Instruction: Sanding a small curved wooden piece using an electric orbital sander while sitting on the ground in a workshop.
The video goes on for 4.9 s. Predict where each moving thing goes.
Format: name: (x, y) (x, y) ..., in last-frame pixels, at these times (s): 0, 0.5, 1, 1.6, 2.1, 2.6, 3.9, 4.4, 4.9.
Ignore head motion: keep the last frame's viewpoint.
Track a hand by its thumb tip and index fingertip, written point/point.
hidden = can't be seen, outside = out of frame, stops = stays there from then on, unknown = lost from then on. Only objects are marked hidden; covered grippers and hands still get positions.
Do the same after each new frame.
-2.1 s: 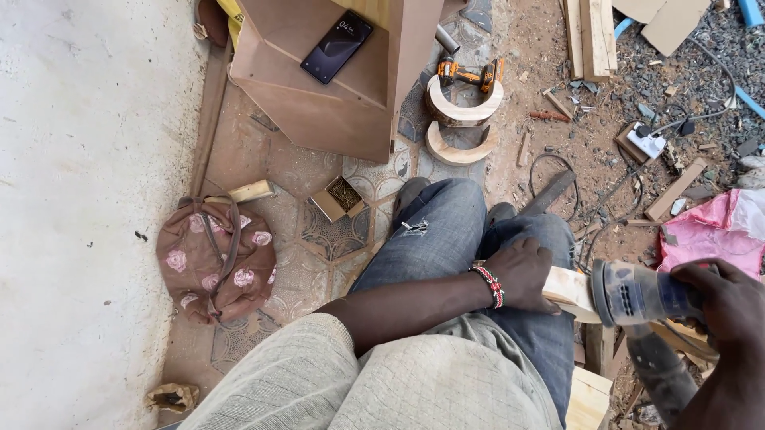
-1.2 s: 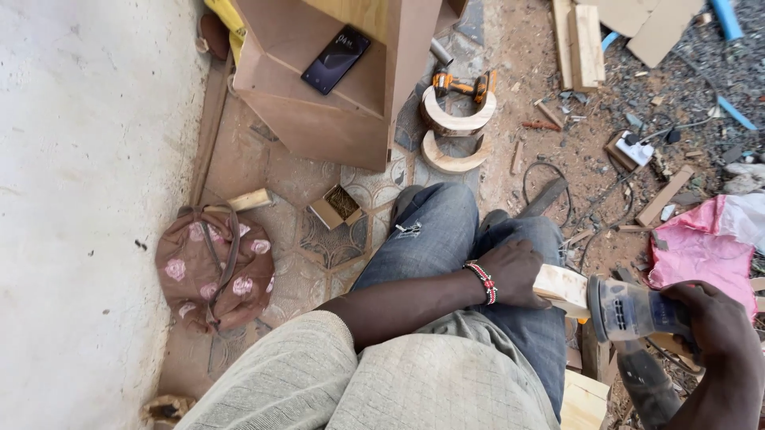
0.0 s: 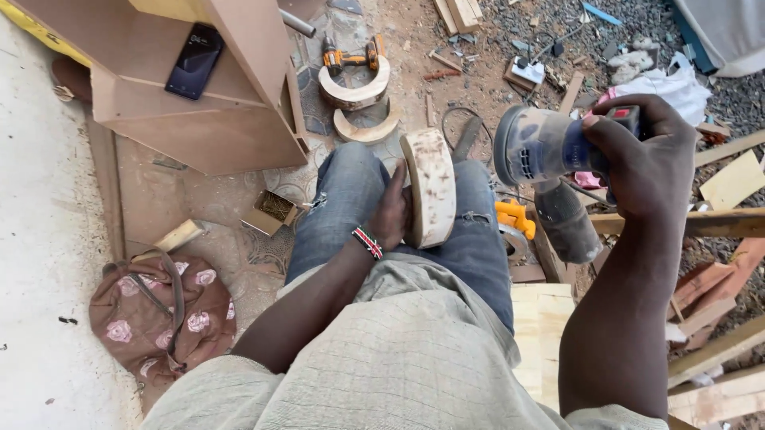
curved wooden piece: (432, 188) (438, 193) (446, 206) (442, 210) (445, 213) stops
blue and grey orbital sander: (559, 146) (552, 147) (496, 134) (477, 138) (472, 134) (473, 144) (457, 121) stops
left hand: (396, 162)/(445, 167) (417, 159)/(442, 179) (445, 198)/(440, 183) (432, 185)/(440, 184) (439, 189)/(441, 187) (437, 190)/(438, 187) (432, 195)/(432, 194) stops
right hand: (593, 123)/(600, 108) (581, 131)/(594, 102) (510, 115)/(519, 99) (487, 116)/(493, 96) (484, 109)/(491, 92) (485, 120)/(494, 107) (469, 90)/(482, 76) (464, 94)/(475, 80) (469, 100)/(483, 82)

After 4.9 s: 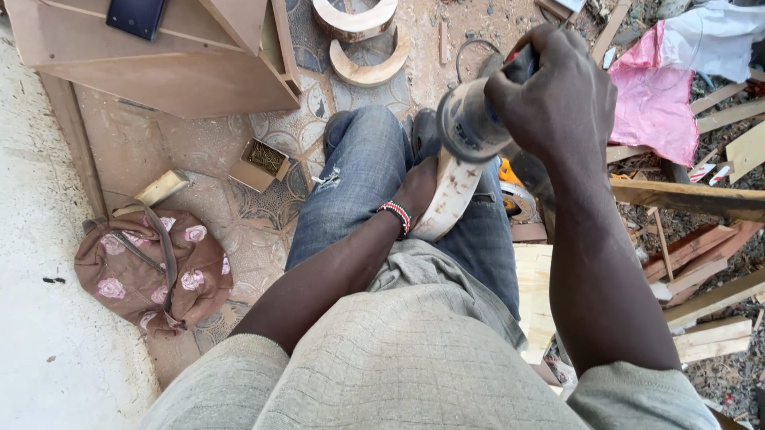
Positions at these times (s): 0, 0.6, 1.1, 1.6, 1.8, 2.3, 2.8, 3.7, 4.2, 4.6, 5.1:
blue and grey orbital sander: (486, 111) (471, 114) (479, 106) (488, 120) (484, 133) (498, 107) (489, 130) (482, 129) (478, 132) (487, 118) (490, 124)
left hand: (440, 168)/(438, 166) (442, 163)/(440, 163) (442, 162)/(441, 164) (441, 165)/(438, 166) (436, 163)/(439, 162) (431, 154)/(441, 164) (452, 169)/(449, 160) (433, 152)/(442, 153) stops
right hand: (504, 79)/(525, 55) (479, 86)/(500, 63) (489, 82)/(512, 62) (500, 96)/(522, 80) (495, 112)/(517, 94) (508, 86)/(535, 65) (501, 109)/(524, 89) (493, 113)/(518, 92) (490, 115)/(514, 93) (498, 97)/(522, 78) (508, 95)/(522, 81)

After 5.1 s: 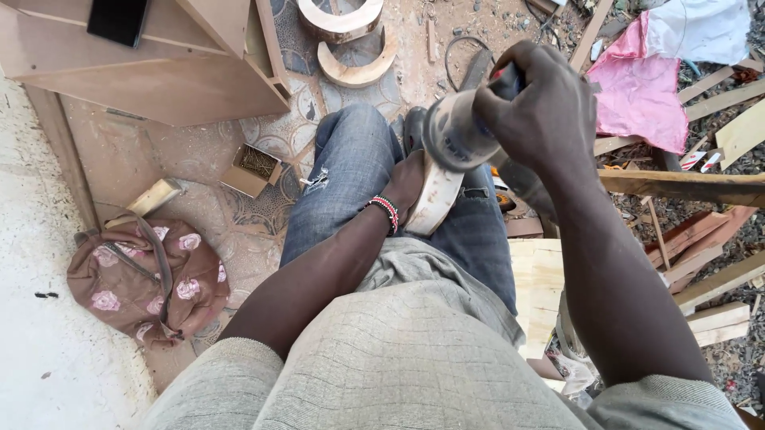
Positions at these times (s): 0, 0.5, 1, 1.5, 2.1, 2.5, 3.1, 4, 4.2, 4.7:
blue and grey orbital sander: (475, 122) (478, 100) (482, 96) (477, 93) (470, 108) (467, 106) (459, 104) (469, 103) (470, 109) (561, 82)
left hand: (422, 153)/(436, 165) (425, 159)/(438, 170) (439, 177)/(430, 173) (435, 176)/(428, 174) (433, 174)/(431, 175) (433, 174)/(433, 175) (433, 172)/(437, 174) (429, 167)/(440, 171) (429, 166)/(441, 170) (430, 158)/(458, 172)
right hand: (490, 93)/(503, 77) (488, 64)/(499, 41) (486, 57)/(492, 45) (479, 56)/(490, 45) (481, 68)/(494, 54) (477, 70)/(488, 43) (470, 68)/(481, 45) (483, 63)/(491, 42) (486, 72)/(493, 54) (594, 58)/(609, 43)

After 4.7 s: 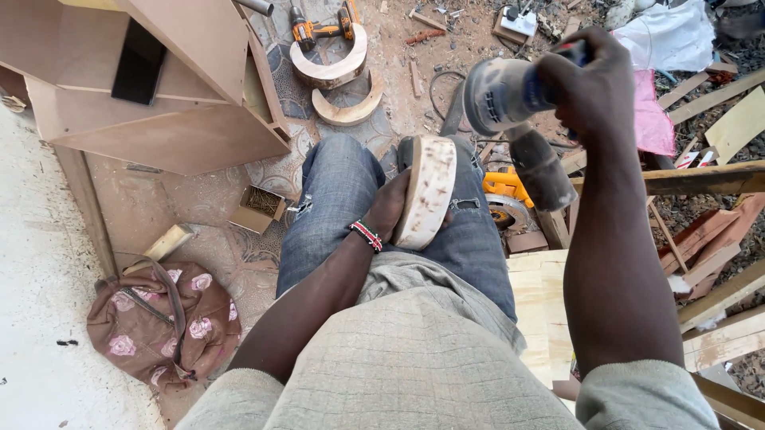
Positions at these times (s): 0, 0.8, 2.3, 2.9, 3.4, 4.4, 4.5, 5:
curved wooden piece: (429, 191) (431, 200) (435, 206) (432, 210) stops
blue and grey orbital sander: (522, 90) (515, 161) (485, 162) (472, 153) (459, 150) (451, 142) (449, 139) (443, 137)
left hand: (415, 171)/(443, 183) (418, 183)/(418, 160) (425, 184)/(429, 185) (421, 183)/(426, 184) (428, 189)/(428, 184) (428, 190)/(428, 186) (430, 186)/(426, 188) (428, 194)/(428, 184)
right hand: (546, 65)/(559, 51) (528, 139)/(539, 109) (496, 140)/(498, 121) (486, 128)/(489, 111) (475, 120)/(480, 103) (466, 109)/(478, 89) (465, 106)/(475, 86) (456, 102)/(466, 80)

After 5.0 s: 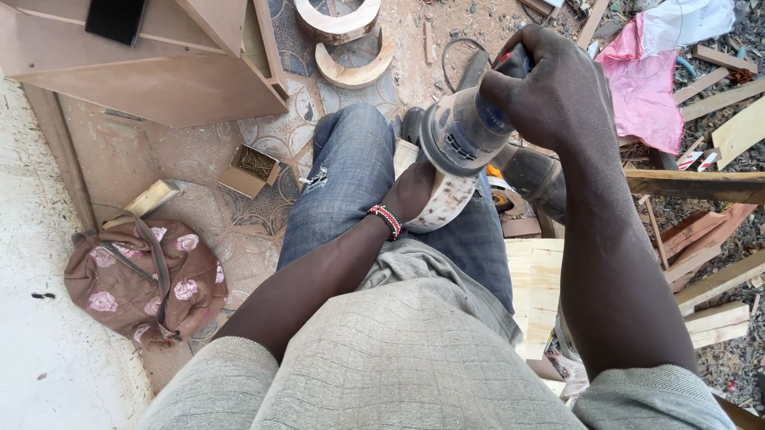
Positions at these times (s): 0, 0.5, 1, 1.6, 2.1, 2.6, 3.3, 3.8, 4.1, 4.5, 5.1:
blue and grey orbital sander: (475, 123) (478, 120) (487, 113) (528, 119) (501, 132) (535, 105) (506, 179) (509, 182) (509, 183) (508, 177) (497, 161)
right hand: (495, 86)/(509, 61) (502, 85)/(511, 64) (509, 81)/(520, 57) (552, 94)/(565, 83) (520, 106)/(533, 83) (563, 87)/(579, 62) (521, 170)/(529, 143) (525, 177)/(533, 152) (525, 175)/(537, 146) (524, 173)/(532, 145) (514, 146)/(519, 127)

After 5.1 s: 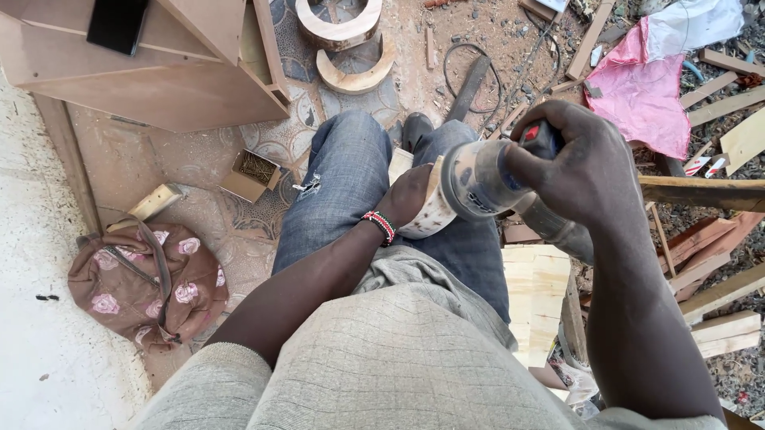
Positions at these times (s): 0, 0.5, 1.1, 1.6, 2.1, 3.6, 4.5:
curved wooden piece: (433, 205) (437, 210) (440, 208) (443, 207) (442, 206) (438, 206) (429, 190)
blue and grey orbital sander: (497, 171) (487, 154) (485, 145) (487, 141) (496, 145) (486, 146) (547, 165)
left hand: (430, 180)/(437, 169) (434, 180)/(438, 177) (440, 181)/(439, 178) (439, 184)/(441, 171) (434, 177)/(441, 171) (439, 179)/(440, 178) (418, 166)/(422, 145)
right hand: (514, 156)/(521, 137) (509, 127)/(505, 109) (503, 109)/(500, 96) (498, 101)/(493, 91) (512, 108)/(505, 101) (504, 110)/(502, 99) (580, 135)/(571, 131)

